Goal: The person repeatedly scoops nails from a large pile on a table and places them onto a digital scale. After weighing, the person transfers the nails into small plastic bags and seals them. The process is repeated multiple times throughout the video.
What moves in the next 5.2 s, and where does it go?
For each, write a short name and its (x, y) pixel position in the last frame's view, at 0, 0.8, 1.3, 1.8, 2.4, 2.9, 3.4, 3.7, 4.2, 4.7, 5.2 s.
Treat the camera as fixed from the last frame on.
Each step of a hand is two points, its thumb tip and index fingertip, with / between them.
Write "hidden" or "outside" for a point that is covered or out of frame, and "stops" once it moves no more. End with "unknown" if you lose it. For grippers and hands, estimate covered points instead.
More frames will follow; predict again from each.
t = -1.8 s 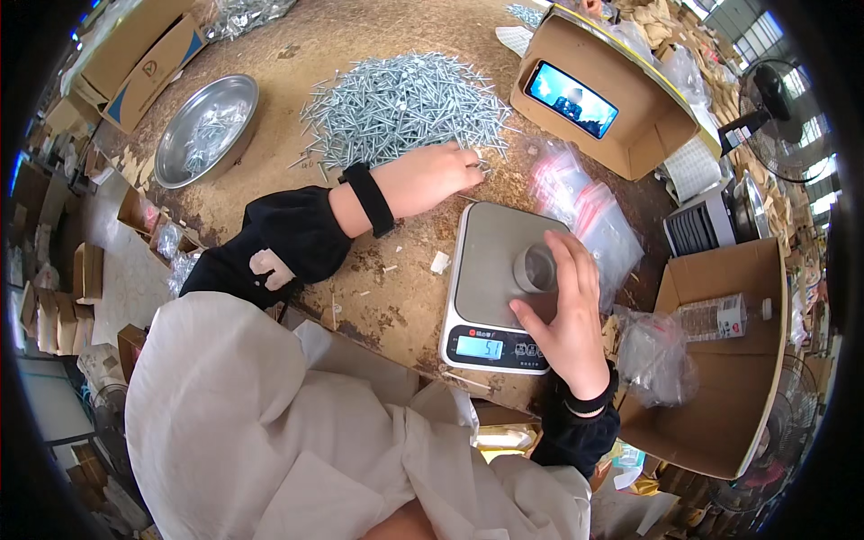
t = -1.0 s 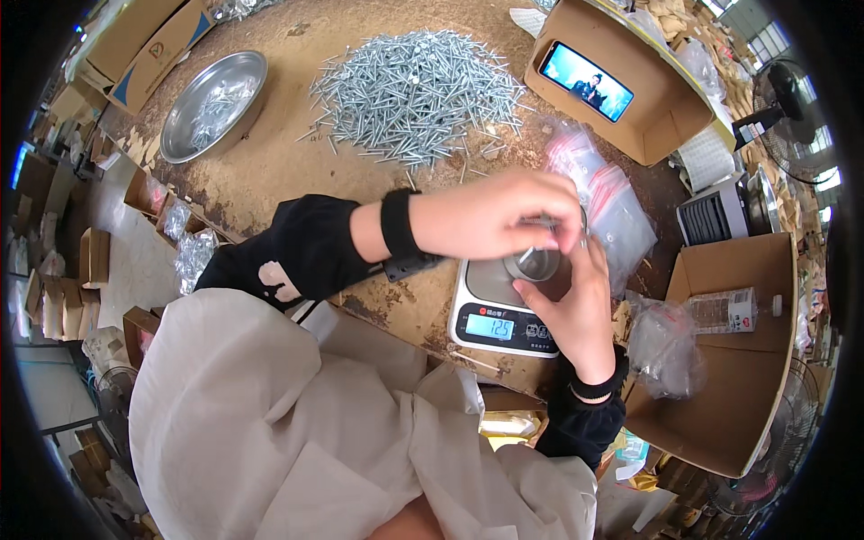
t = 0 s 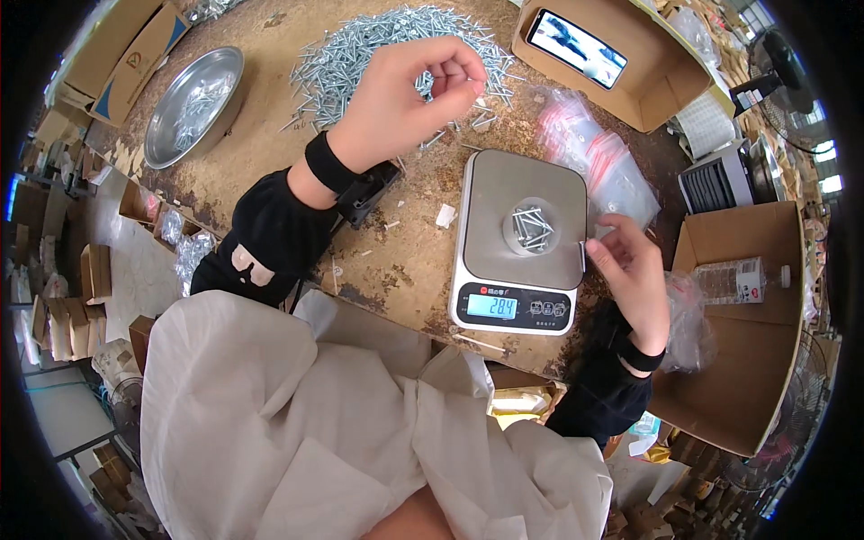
small clear zip bag: hidden hidden (603, 233) (600, 234) (599, 234) (599, 229) (603, 234) (572, 220) (552, 215) (523, 157) (530, 224)
pinch of silver nails: hidden hidden hidden (491, 126) (544, 225) hidden hidden hidden hidden hidden hidden
left hand: (474, 90)/(475, 86) (438, 146)/(439, 122) (433, 130)/(434, 122) (499, 126)/(491, 124) (540, 246)/(551, 228) (530, 147)/(523, 156) (540, 243)/(551, 196) (531, 260)/(514, 217) (530, 232)/(524, 201) (483, 141)/(475, 141) (478, 215)/(475, 200)
right hand: (590, 248)/(602, 223) (592, 232)/(612, 181) (607, 236)/(620, 230) (599, 242)/(612, 227) (599, 249)/(614, 241) (602, 245)/(614, 237) (607, 235)/(627, 241) (581, 228)/(593, 231) (558, 225)/(574, 224) (608, 81)/(608, 78) (594, 69)/(587, 39)

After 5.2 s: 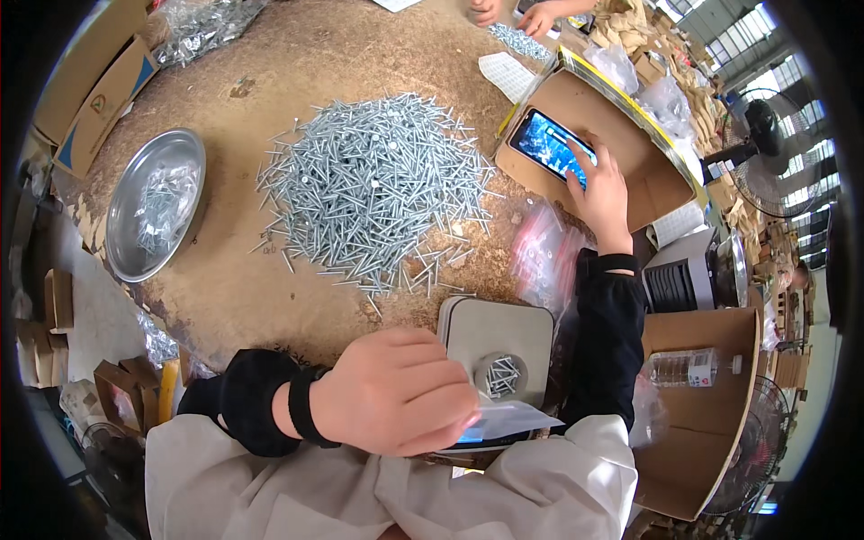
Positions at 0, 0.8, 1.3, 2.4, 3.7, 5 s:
smartphone: (553, 147) (551, 146) (553, 148) (557, 159) (593, 145) (587, 143)
small clear zip bag: (506, 421) (508, 411) (508, 408) (508, 418) (501, 419) (486, 463)
left hand: (463, 407)/(461, 399) (468, 405)/(464, 393) (466, 403)/(463, 393) (468, 414)/(467, 400) (467, 409)/(458, 402) (479, 436)/(470, 429)
right hand: (575, 171)/(573, 139) (558, 172)/(588, 144) (562, 168)/(589, 142) (582, 179)/(591, 147) (572, 188)/(587, 158) (482, 441)/(506, 419)

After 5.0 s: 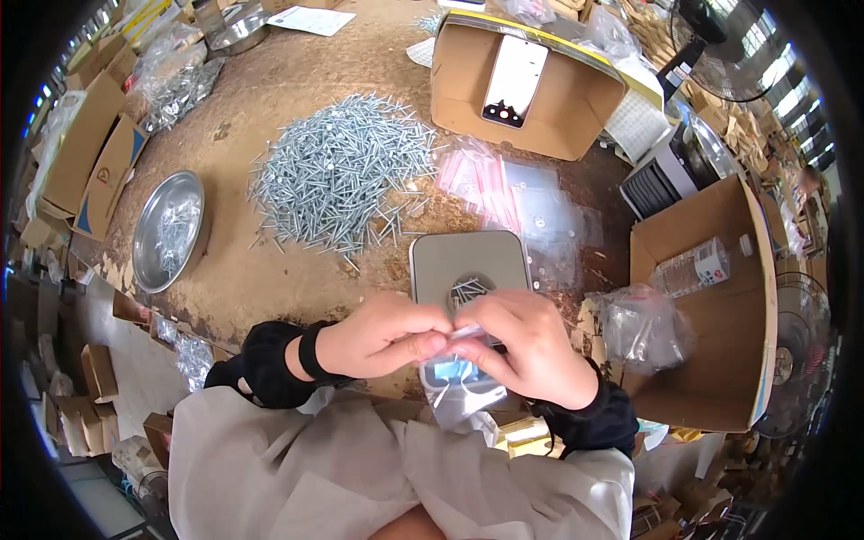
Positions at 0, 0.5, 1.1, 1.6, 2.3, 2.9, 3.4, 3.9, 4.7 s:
small clear plastic cup: (471, 290) (471, 290) (471, 290) (471, 290) (471, 290) (471, 290) (471, 290) (477, 298) (493, 340)
small clear zip bag: (459, 378) (455, 386) (454, 384) (439, 378) (421, 399) (399, 290) (392, 275) (420, 288) (465, 334)
handful of silver nails: (470, 290) (470, 290) (470, 290) (470, 290) (470, 290) (470, 290) (470, 290) (475, 298) (473, 327)
left hand: (444, 348)/(440, 348) (440, 405)/(450, 381) (434, 404)/(434, 395) (437, 404)/(433, 399) (446, 422)/(465, 375) (435, 316)/(427, 274) (431, 292)/(421, 249) (435, 297)/(450, 251) (489, 373)/(501, 328)
right hand: (449, 353)/(461, 323) (460, 377)/(486, 374) (443, 387)/(435, 383) (459, 393)/(448, 393) (453, 402)/(444, 401) (523, 313)/(546, 270) (498, 304)/(540, 222) (466, 324)/(478, 242) (462, 367)/(484, 270)

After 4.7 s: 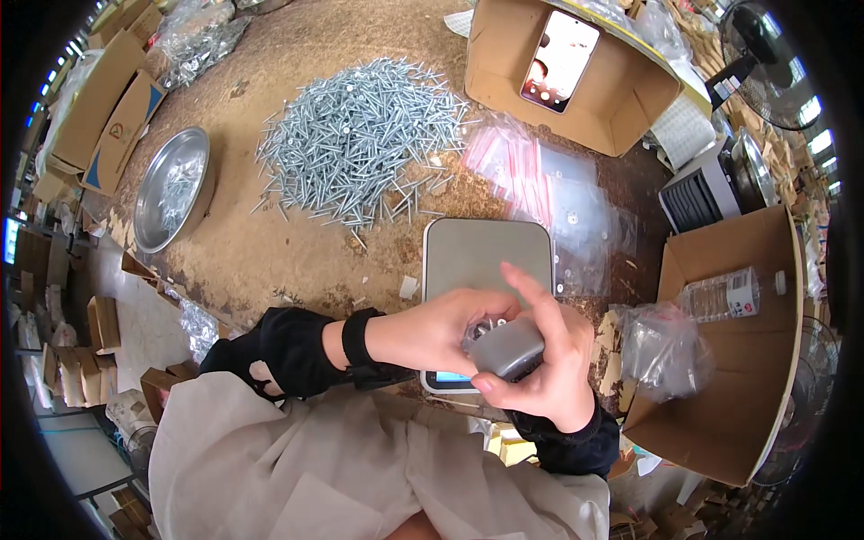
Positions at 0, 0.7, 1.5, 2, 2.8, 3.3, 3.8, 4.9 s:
small clear plastic cup: (508, 350) (509, 287) (496, 289) stops
small clear zip bag: (477, 333) (446, 316) (463, 371) (461, 384) (456, 360) (443, 352) (131, 157) hidden
handful of silver nails: (486, 328) (446, 315) hidden hidden hidden (453, 336) hidden hidden
left hand: (496, 381)/(517, 333) (476, 334)/(485, 318) (458, 408)/(476, 350) (421, 392)/(433, 374) (431, 419)/(438, 400) (398, 364)/(398, 355) (97, 156)/(112, 155) (363, 111)/(375, 82)
right hand: (467, 373)/(508, 266) (491, 319)/(517, 257) (478, 410)/(489, 389) (483, 426)/(494, 396) (469, 419)/(476, 402) (465, 411)/(468, 398) (569, 310)/(628, 216) (555, 294)/(608, 216)

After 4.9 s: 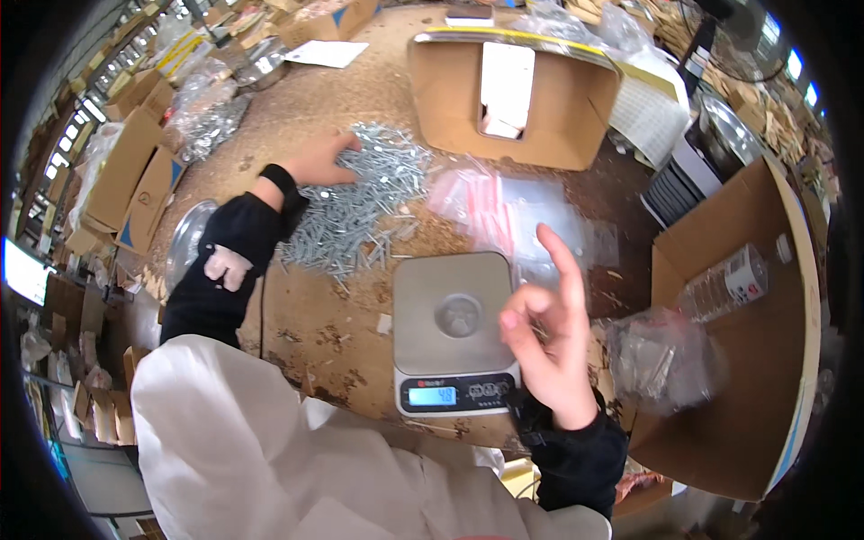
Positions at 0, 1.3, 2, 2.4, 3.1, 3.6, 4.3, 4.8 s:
small clear zip bag: hidden hidden hidden hidden (532, 291) (564, 284) (562, 283) (577, 269)
handful of silver nails: hidden hidden (389, 226) (454, 303) (445, 312) stops
pinch of silver nails: hidden hidden hidden hidden (343, 209) (340, 189) (441, 308) hidden
left hand: (347, 174)/(354, 147) (333, 192)/(342, 171) (398, 241)/(399, 214) (457, 319)/(466, 289) (351, 218)/(347, 202) (333, 202)/(331, 184) (453, 321)/(458, 306) (352, 221)/(355, 206)
right hand: (499, 315)/(546, 230) (501, 310)/(562, 222) (470, 338)/(496, 248) (455, 345)/(468, 287) (546, 277)/(563, 255) (555, 300)/(575, 296) (555, 298)/(566, 299) (578, 284)/(588, 291)

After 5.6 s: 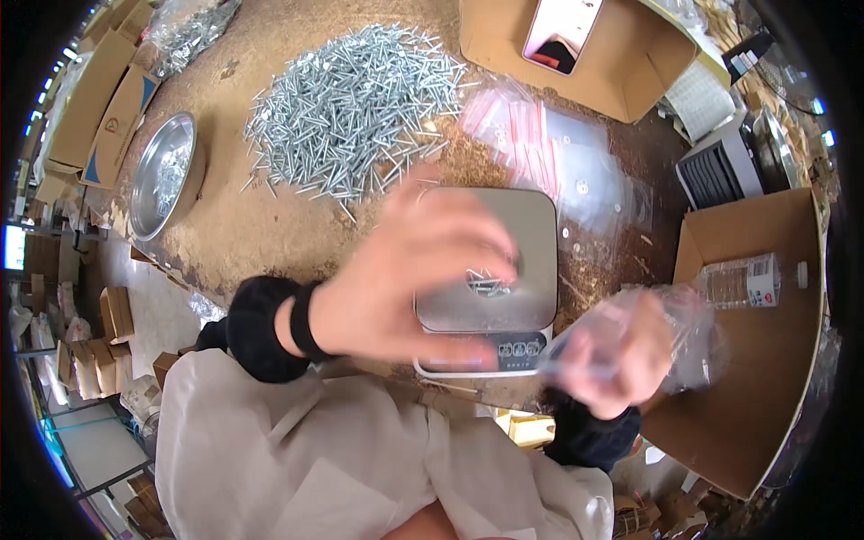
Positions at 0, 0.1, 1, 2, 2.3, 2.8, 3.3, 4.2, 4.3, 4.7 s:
small clear zip bag: (591, 344) (545, 366) (544, 367) (528, 381) (521, 388) (499, 387) (503, 362) (482, 338) (479, 343) (499, 341)
left hand: (481, 352)/(502, 277) (489, 414)/(518, 336) (492, 392)/(493, 358) (479, 428)/(485, 368) (471, 416)/(482, 379) (457, 435)/(473, 411) (471, 418)/(466, 401) (481, 391)/(475, 387) (483, 404)/(476, 400) (486, 378)/(473, 377)
right hand: (570, 320)/(585, 333) (521, 358)/(539, 358) (513, 363)/(529, 369) (502, 377)/(517, 373) (490, 393)/(516, 380) (506, 407)/(522, 392) (494, 391)/(476, 382) (486, 385)/(453, 344) (476, 391)/(451, 357) (487, 373)/(448, 352)

